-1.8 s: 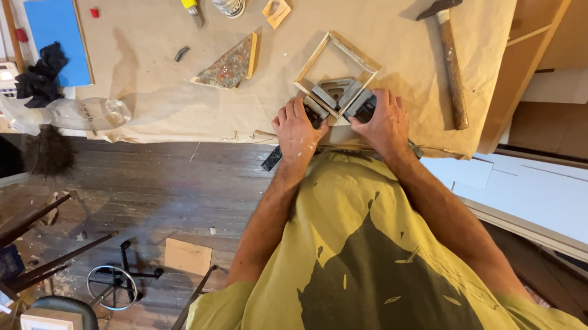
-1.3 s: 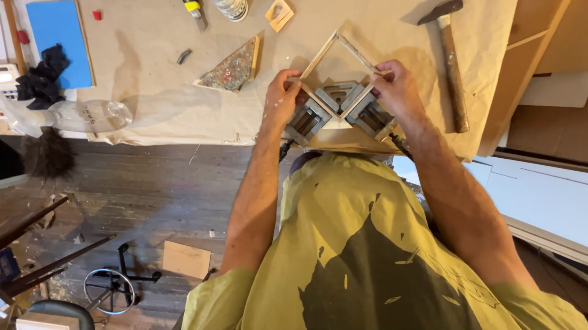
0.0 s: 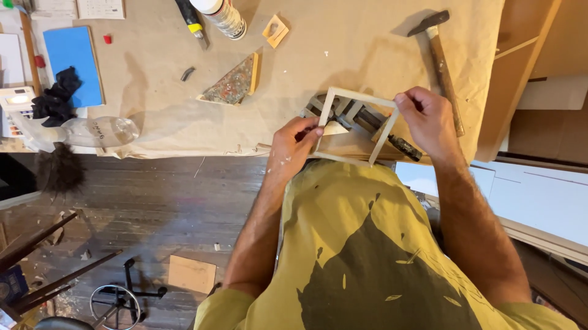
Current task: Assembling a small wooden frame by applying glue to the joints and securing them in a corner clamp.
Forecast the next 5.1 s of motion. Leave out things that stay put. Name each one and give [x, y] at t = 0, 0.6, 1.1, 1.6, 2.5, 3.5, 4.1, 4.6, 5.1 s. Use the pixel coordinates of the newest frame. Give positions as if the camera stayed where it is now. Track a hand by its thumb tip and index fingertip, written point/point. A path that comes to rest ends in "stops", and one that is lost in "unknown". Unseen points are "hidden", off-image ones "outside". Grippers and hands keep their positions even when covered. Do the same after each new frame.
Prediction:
small square wooden frame: [356, 126] [365, 132] [374, 114] [422, 122] [422, 120] [333, 99] stops
left hand: [323, 129]/[319, 120] [330, 136]/[333, 127] [302, 108]/[308, 110] [290, 95]/[287, 72] [305, 67]/[325, 54] [276, 113]/[281, 125] [302, 113]/[298, 107] [304, 114]/[299, 108] [294, 121]/[293, 120]
right hand: [401, 94]/[400, 104] [347, 98]/[344, 96] [411, 117]/[404, 113] [467, 134]/[463, 129] [453, 129]/[452, 127] [333, 107]/[339, 101] [369, 97]/[372, 83] [364, 101]/[371, 86] [418, 124]/[424, 115]

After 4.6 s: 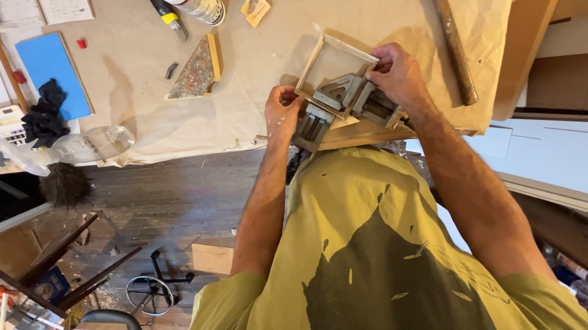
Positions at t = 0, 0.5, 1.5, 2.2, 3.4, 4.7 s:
small square wooden frame: [336, 75] [336, 73] [334, 70] [335, 70] [315, 68] [306, 68]
gray metal corner clamp: [341, 103] [341, 103] [341, 103] [350, 95] [347, 82] [332, 94]
left hand: [303, 97]/[296, 91] [292, 107]/[291, 106] [315, 17]/[320, 28] [327, 27]/[327, 19] [324, 102]/[338, 93] [325, 103]/[336, 96]
right hand: [367, 76]/[373, 57] [429, 94]/[436, 83] [447, 108]/[448, 103] [434, 134]/[442, 125] [427, 81]/[423, 66] [323, 175]/[332, 165]

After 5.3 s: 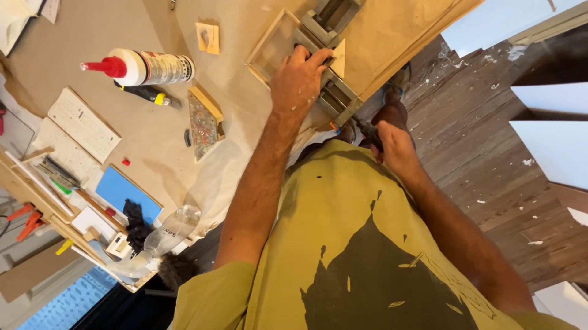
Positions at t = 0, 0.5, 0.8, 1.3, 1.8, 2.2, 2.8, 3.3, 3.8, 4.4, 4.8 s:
small square wooden frame: [288, 50] [285, 52] [283, 52] [286, 53] [285, 50] [285, 49] [283, 50] [291, 38] [298, 32] stops
gray metal corner clamp: [324, 55] [322, 58] [323, 60] [322, 60] [321, 60] [321, 58] [316, 45] [324, 41] [332, 42] [333, 40] [327, 44]
left hand: [325, 69]/[329, 53] [323, 63]/[328, 54] [286, 70]/[286, 68] [299, 93]/[295, 88] [301, 91]/[293, 88] [298, 91]/[294, 85] [325, 77]/[332, 57] [348, 68]/[324, 51] [343, 58]/[323, 42] [348, 60]/[321, 37] [346, 57]/outside
right hand: [375, 124]/[367, 135] [359, 137]/[367, 121] [360, 133]/[368, 122] [358, 136]/[364, 122] [360, 132]/[361, 122] [366, 112]/[356, 115] outside outside outside outside outside

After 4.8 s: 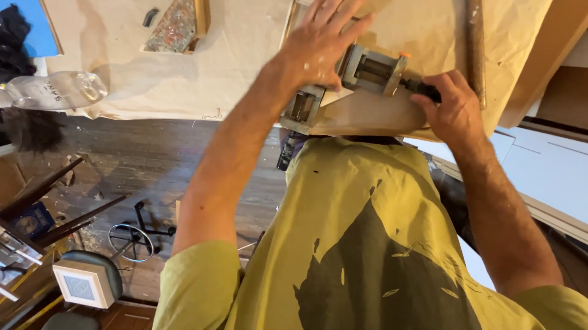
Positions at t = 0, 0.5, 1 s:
small square wooden frame: [322, 39] [314, 44] [313, 48]
right hand: [414, 97]/[428, 80] [416, 88]/[430, 63] [415, 85]/[426, 68]

